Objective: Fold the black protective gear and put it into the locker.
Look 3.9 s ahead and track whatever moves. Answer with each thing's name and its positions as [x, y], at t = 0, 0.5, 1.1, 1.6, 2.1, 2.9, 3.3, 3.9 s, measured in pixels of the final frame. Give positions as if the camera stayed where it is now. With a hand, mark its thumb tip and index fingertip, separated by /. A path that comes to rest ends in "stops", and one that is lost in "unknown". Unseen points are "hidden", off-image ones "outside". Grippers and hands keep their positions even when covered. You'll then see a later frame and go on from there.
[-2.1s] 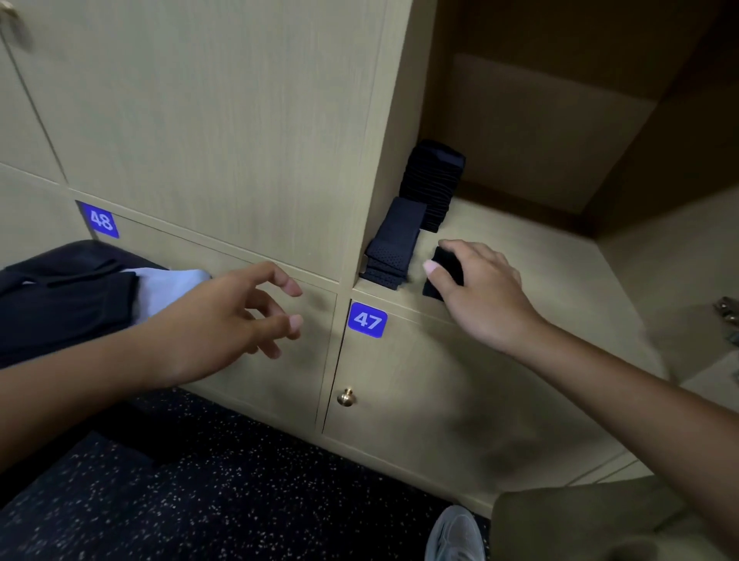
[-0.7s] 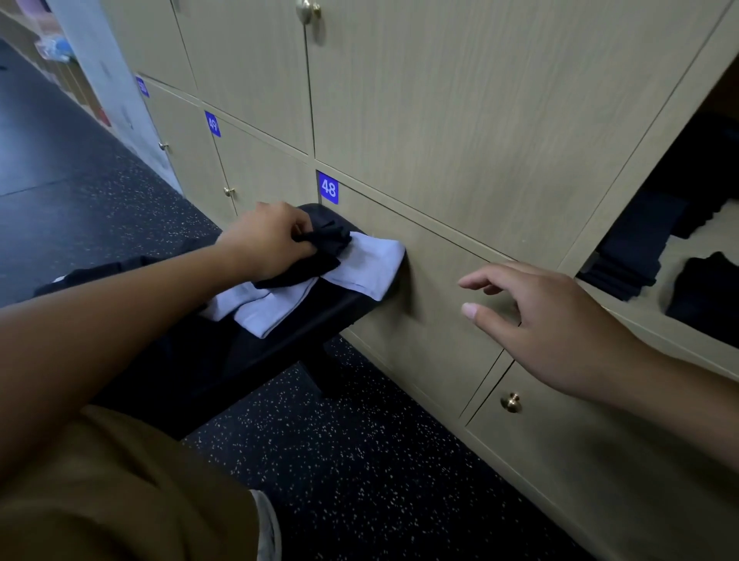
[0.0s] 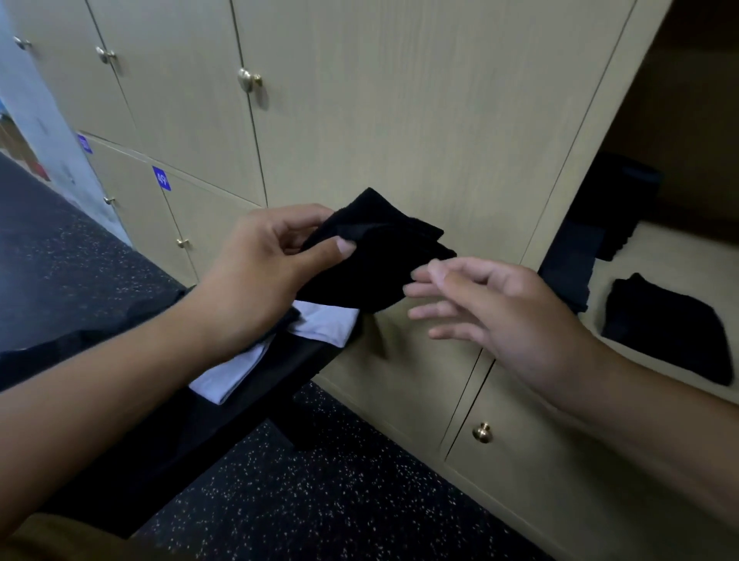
black fabric support sleeve: [375, 252] [471, 300] [496, 330] [537, 341] [528, 313] [702, 278] [673, 304] [663, 310]
left hand: [344, 245]/[358, 242] [452, 277]/[460, 296] [481, 294]/[457, 308] [535, 306]/[542, 327] [480, 282]/[477, 304] [533, 329]/[527, 318] [532, 335]/[527, 326] [527, 342]/[524, 330]
right hand: [433, 271]/[415, 278] [494, 274]/[469, 289] [513, 304]/[500, 313] [552, 310]/[531, 318] [588, 300]/[567, 287] outside/[736, 254] [705, 295]/[705, 295] [670, 297]/[687, 279]

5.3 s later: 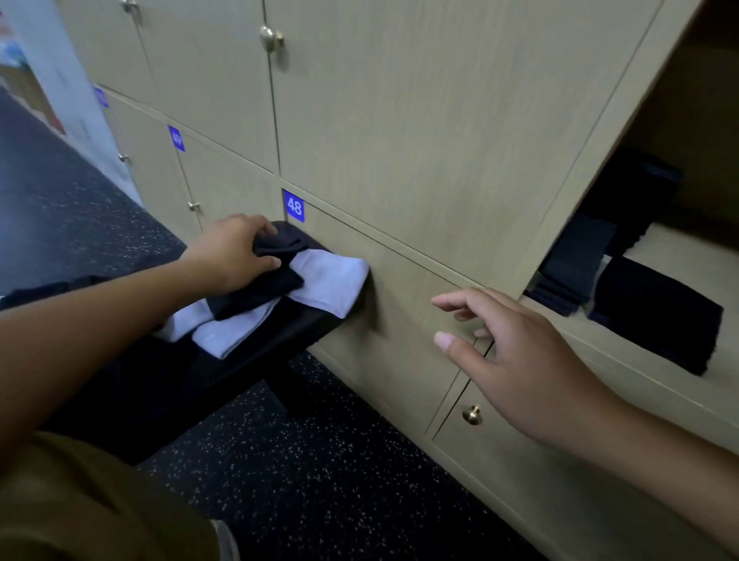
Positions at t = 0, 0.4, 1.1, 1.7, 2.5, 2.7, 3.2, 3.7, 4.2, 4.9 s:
black fabric support sleeve: [256, 290] [256, 290] [265, 280] [367, 223] [487, 278] [489, 281] [491, 314] [499, 309] [497, 320] [517, 332]
left hand: [276, 264]/[272, 238] [272, 274]/[259, 252] [266, 278]/[262, 270] [355, 219]/[344, 220] [491, 272]/[467, 276] [489, 261]/[470, 265] [500, 251]/[478, 278] [500, 270]/[483, 286] [487, 266]/[479, 278] [524, 294]/[501, 272]
right hand: [440, 333]/[429, 302] [417, 340]/[407, 312] [414, 342]/[404, 315] [444, 250]/[414, 277] [498, 274]/[479, 270] [502, 282]/[486, 270] [500, 309]/[492, 295] [511, 300]/[501, 294] [510, 303]/[501, 302] [549, 316]/[541, 308]

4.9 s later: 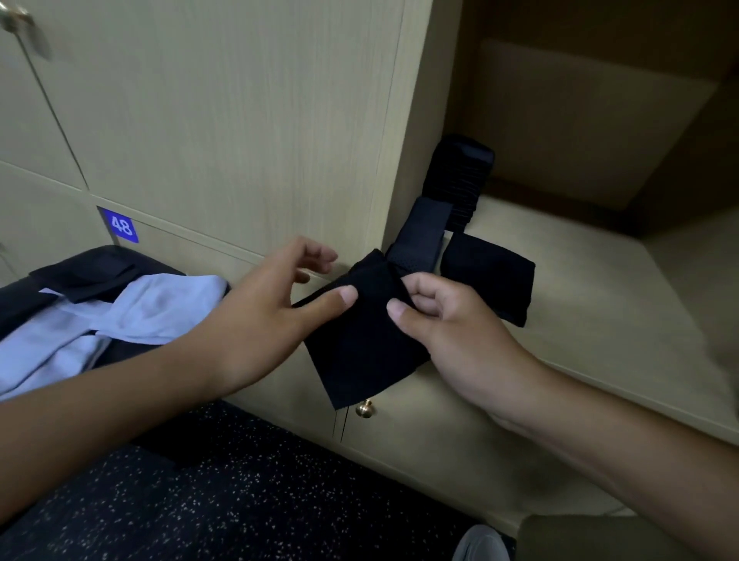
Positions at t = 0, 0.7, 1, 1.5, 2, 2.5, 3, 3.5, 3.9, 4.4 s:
black fabric support sleeve: [360, 330] [434, 278] [487, 244] [500, 247] [496, 258] [489, 250] [486, 263] [488, 256] [485, 264] [482, 261]
left hand: [358, 291]/[341, 270] [379, 258]/[386, 273] [416, 253]/[412, 261] [410, 290]/[407, 292] [401, 298]/[402, 297] [393, 304]/[397, 302] [400, 304]/[397, 301] [402, 310]/[399, 307] [399, 311]/[397, 310] [380, 305]/[374, 303]
right hand: [389, 306]/[377, 301] [470, 245]/[452, 242] [509, 222]/[502, 214] [520, 228]/[507, 230] [515, 225]/[510, 231] [503, 216]/[494, 222] [498, 234]/[507, 242] [498, 223]/[499, 227] [497, 232]/[522, 222] [457, 260]/[470, 239]

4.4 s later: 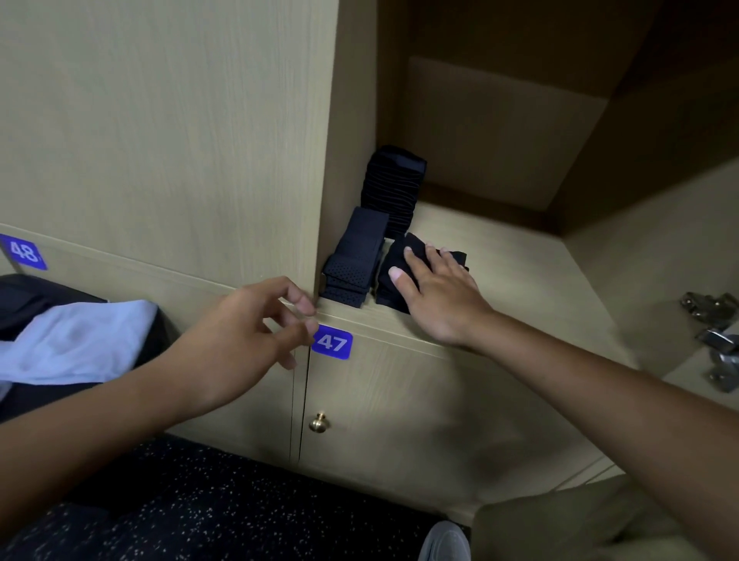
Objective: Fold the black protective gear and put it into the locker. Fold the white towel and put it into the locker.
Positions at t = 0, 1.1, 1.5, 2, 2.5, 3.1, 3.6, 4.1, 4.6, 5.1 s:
short white fabric sleeve: [83, 341] [83, 341] [91, 342] [99, 338] [95, 311] [226, 321] [402, 322] [512, 331] [511, 325] [518, 317]
left hand: [317, 320]/[310, 318] outside [81, 399]/[76, 352] [94, 365]/[88, 352] [56, 264]/[47, 280] [180, 259]/[186, 278] [317, 294]/[318, 309] [322, 316]/[324, 326] [316, 323]/[317, 329] [289, 320]/[290, 325]
right hand: [394, 268]/[408, 247] [159, 369]/[166, 347] [158, 379]/[163, 358] [179, 376]/[183, 356] [201, 310]/[203, 269] [280, 283]/[277, 278] [411, 263]/[413, 276] [505, 293]/[513, 304] [495, 325]/[493, 310] [495, 302]/[494, 290]

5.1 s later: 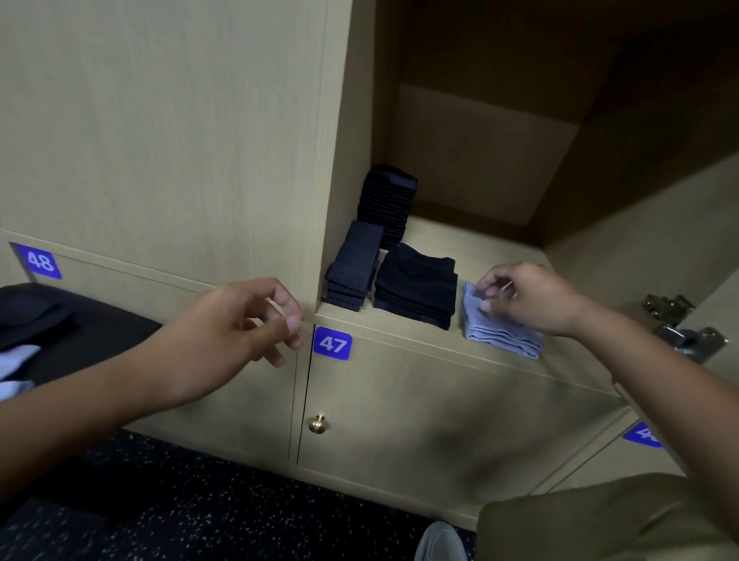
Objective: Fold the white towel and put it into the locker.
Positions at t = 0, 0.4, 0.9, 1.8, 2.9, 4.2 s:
black wrist wrap with strap: [31, 317] [31, 317] [10, 310] [49, 286] [243, 277] [364, 293]
left hand: [299, 318]/[300, 323] [240, 308]/[237, 312] [122, 329]/[100, 306] [90, 312]/[34, 330] [201, 265]/[188, 205] [332, 270]/[324, 225]
right hand: [480, 306]/[479, 295] [362, 312]/[356, 300] [257, 391]/[252, 367] [265, 371]/[259, 356] [273, 269]/[270, 275] [373, 246]/[364, 232]

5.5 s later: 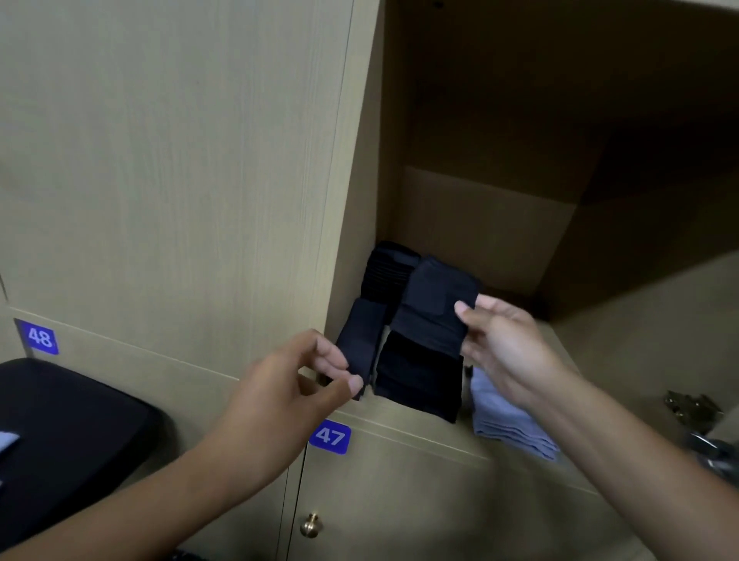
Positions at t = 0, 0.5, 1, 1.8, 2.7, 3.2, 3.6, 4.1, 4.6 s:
black wrist wrap with strap: [435, 305] [446, 305] [438, 319] [443, 322] [400, 351] stops
left hand: [357, 376]/[346, 367] [341, 381]/[331, 371] [319, 381]/[314, 369] [279, 390]/[274, 378] outside outside outside outside [57, 320]/[58, 338]
right hand: [456, 306]/[456, 295] [462, 305]/[465, 299] [456, 318]/[469, 316] [467, 321]/[469, 321] [270, 417]/[263, 401] [198, 444]/[191, 431] [192, 443]/[185, 431] [180, 438]/[174, 423] [168, 338]/[205, 328]

